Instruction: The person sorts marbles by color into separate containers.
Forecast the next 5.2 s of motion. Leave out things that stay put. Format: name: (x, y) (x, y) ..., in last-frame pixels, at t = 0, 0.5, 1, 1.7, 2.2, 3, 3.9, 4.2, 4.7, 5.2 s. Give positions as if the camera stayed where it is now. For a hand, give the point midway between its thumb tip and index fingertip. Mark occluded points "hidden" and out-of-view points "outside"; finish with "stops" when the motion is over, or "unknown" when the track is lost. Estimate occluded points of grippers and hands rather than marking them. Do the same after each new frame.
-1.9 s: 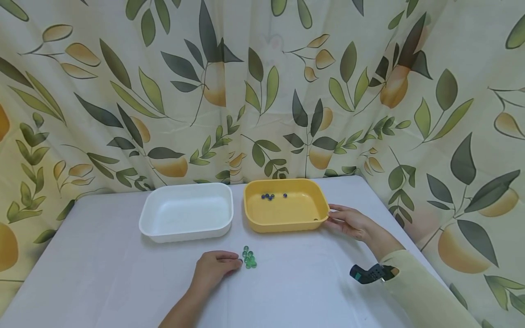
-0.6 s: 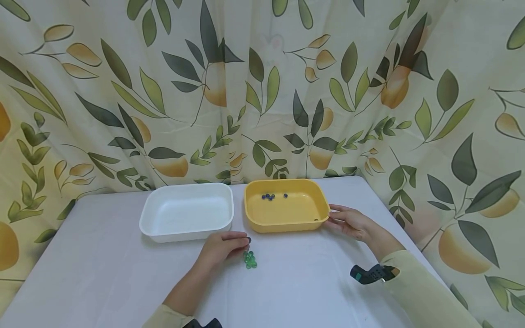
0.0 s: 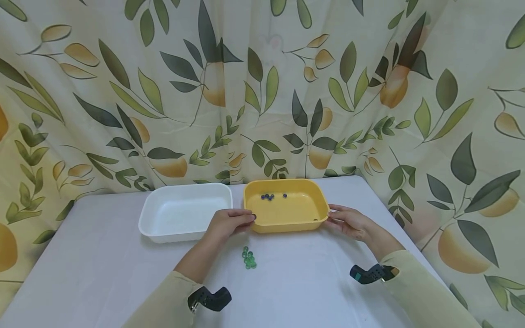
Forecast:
blue marble: (254, 216) (259, 205) (261, 201) (280, 197) stops
left hand: (263, 215) (266, 203) (268, 200) (267, 198) (265, 197) (210, 194) (144, 206) (145, 209) (149, 212) (153, 214)

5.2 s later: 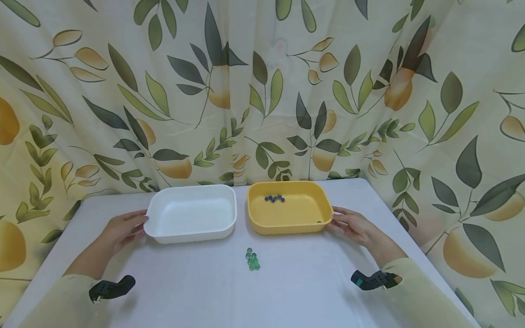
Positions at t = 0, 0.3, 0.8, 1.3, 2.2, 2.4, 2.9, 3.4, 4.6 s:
right hand: (341, 211) (340, 211) (341, 214) (335, 225) (295, 247) (287, 251) (273, 259) (267, 263) (266, 265)

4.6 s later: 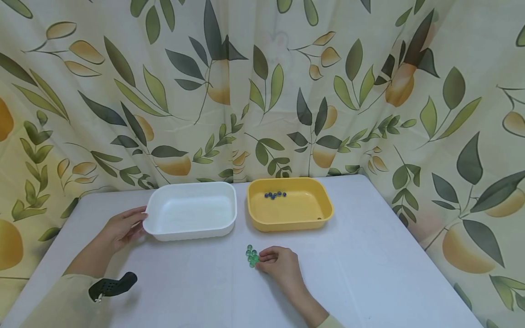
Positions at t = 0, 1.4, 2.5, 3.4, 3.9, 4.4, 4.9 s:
green marble: (258, 261) (258, 258) (229, 236) (206, 217) (203, 215) (201, 210) (198, 207)
right hand: (266, 262) (269, 258) (240, 235) (219, 214) (214, 210) (212, 207) (210, 206)

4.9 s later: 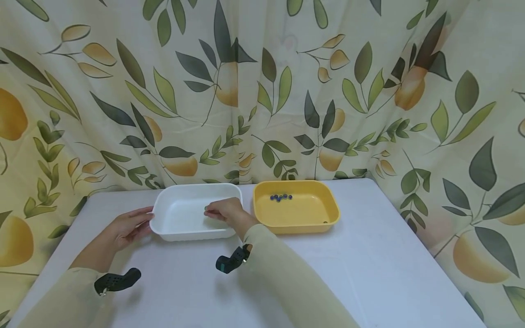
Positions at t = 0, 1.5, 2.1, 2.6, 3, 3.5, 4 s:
green marble: (206, 209) (177, 211) stops
right hand: (216, 207) (246, 206) (269, 228) (277, 242) (276, 249) (273, 254) (271, 257)

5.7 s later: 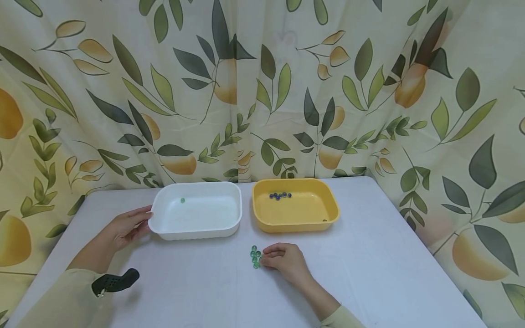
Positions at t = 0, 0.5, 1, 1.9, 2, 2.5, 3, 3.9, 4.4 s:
green marble: (260, 258) (255, 253) (242, 248) (217, 224) (215, 222) (210, 218) (207, 215) (202, 209) (167, 214)
right hand: (271, 257) (265, 250) (253, 244) (228, 220) (227, 217) (221, 214) (219, 211) (215, 208) (215, 206)

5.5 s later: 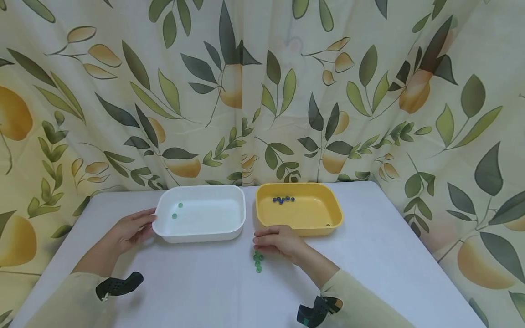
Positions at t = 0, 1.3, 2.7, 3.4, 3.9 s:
right hand: (264, 237) (272, 250) (270, 254) (274, 250) (272, 245)

